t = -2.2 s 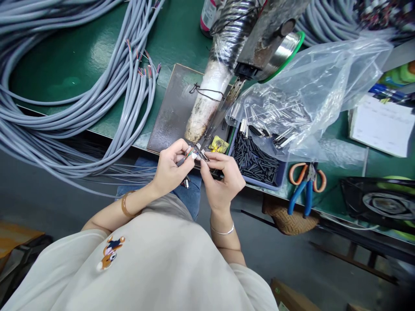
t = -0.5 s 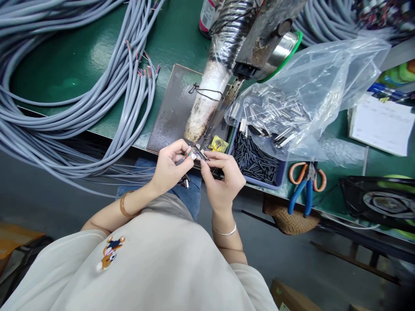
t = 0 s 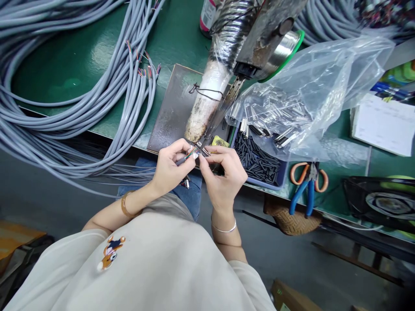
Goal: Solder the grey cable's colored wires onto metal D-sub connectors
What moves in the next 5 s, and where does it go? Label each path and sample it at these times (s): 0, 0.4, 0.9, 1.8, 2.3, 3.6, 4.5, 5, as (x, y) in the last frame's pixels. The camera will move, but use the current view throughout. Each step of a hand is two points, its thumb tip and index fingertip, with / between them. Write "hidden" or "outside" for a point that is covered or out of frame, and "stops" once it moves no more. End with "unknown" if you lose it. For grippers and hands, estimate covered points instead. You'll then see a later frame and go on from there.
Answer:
grey cable with colored wires: (183, 160) (182, 159) (184, 160) (181, 161) (182, 159) (183, 160) (183, 161) (185, 169)
metal D-sub connector: (201, 150) (200, 152) (200, 156) (200, 152) (199, 151) (200, 152) (200, 155) (200, 171)
left hand: (199, 157)/(192, 160) (199, 157)/(190, 159) (202, 161)/(190, 160) (200, 157)/(191, 158) (198, 154)/(192, 157) (199, 156)/(192, 155) (198, 160)/(193, 158) (198, 177)/(190, 169)
right hand: (202, 156)/(204, 163) (201, 160)/(198, 164) (240, 175)/(247, 170) (203, 163)/(203, 167) (203, 162)/(204, 166) (203, 161)/(204, 165) (202, 166)/(202, 170) (229, 181)/(230, 175)

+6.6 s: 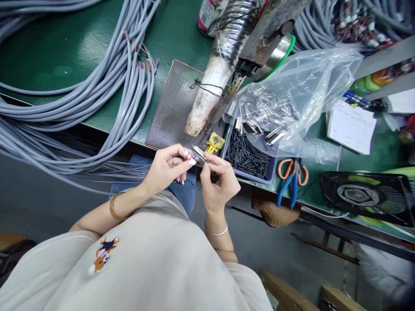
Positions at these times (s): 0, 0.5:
metal D-sub connector: (199, 155) (200, 146)
left hand: (198, 161)/(186, 162) (198, 153)/(192, 153)
right hand: (203, 166)/(204, 167) (203, 157)/(203, 161)

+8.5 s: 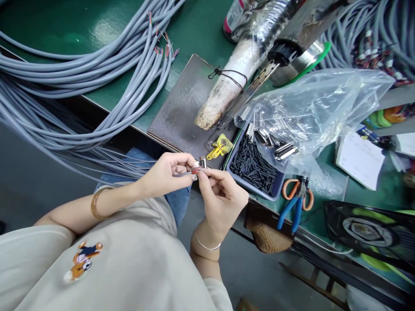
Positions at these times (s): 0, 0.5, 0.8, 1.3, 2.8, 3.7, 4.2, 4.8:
grey cable with colored wires: (185, 174) (182, 170) (184, 166) (184, 162) (187, 146) (187, 144) (189, 143) (193, 159)
metal D-sub connector: (203, 163) (202, 160) (200, 162) (199, 158) (207, 139) (205, 139) (204, 141) (211, 165)
thin silver solder wire: (236, 161) (229, 165) (239, 157) (246, 165) hidden hidden hidden hidden
left hand: (199, 181)/(196, 173) (194, 185)/(189, 170) (200, 175)/(188, 168) (199, 167)/(186, 162) (204, 147)/(197, 145) (204, 147)/(195, 144) (203, 150)/(192, 146) (208, 164)/(201, 158)
right hand: (200, 174)/(199, 170) (189, 180)/(188, 175) (218, 176)/(216, 175) (258, 199)/(281, 190) (208, 153)/(208, 157) (207, 152)/(207, 155) (204, 156)/(205, 160) (214, 161)/(217, 167)

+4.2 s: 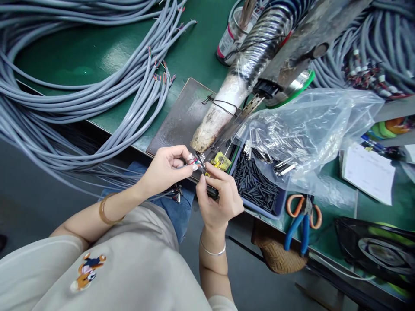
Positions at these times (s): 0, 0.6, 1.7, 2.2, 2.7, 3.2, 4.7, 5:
grey cable with colored wires: (185, 164) (189, 181) (183, 183) (180, 186) (177, 191) (179, 188) (180, 202) (179, 200)
metal D-sub connector: (200, 162) (207, 186) (200, 178) (198, 177) (199, 184) (197, 187) (207, 203) (207, 197)
left hand: (199, 171)/(189, 167) (203, 188)/(196, 180) (187, 192)/(191, 182) (185, 193)/(187, 186) (196, 199)/(189, 191) (190, 195)/(182, 188) (187, 205)/(195, 216) (185, 201)/(193, 210)
right hand: (201, 176)/(201, 181) (210, 182)/(213, 188) (198, 190)/(195, 189) (192, 196)/(192, 187) (199, 196)/(194, 203) (204, 193)/(207, 177) (207, 195)/(205, 185) (208, 191)/(209, 179)

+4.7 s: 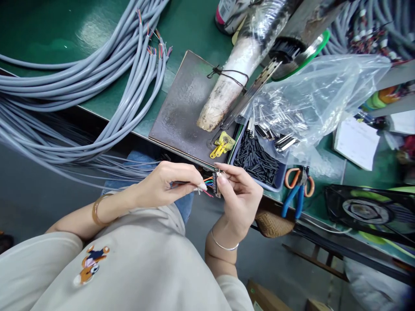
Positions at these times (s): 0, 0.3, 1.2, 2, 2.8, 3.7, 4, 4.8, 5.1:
grey cable with colored wires: (191, 183) (190, 182) (194, 177) (190, 171) (189, 169) (189, 164) (189, 160) (190, 154) (189, 151)
metal D-sub connector: (217, 182) (216, 176) (209, 164) (211, 175) (207, 162) (205, 159) (208, 155) (210, 145) (209, 145)
thin silver solder wire: hidden hidden hidden hidden (236, 154) (245, 157) (230, 141) (234, 133) (235, 131)
left hand: (199, 186)/(208, 195) (197, 182)/(205, 190) (198, 181)/(206, 186) (202, 171)/(196, 172) (197, 179)/(200, 169) (205, 174)/(191, 165) (206, 165)/(192, 161) (208, 156)/(200, 154) (207, 152)/(198, 152)
right hand: (217, 174)/(214, 165) (217, 170)/(217, 159) (219, 166)/(214, 162) (212, 168)/(212, 159) (205, 176)/(203, 176) (240, 182)/(253, 179) (209, 169)/(211, 169) (213, 160)/(214, 162) (211, 159)/(214, 161)

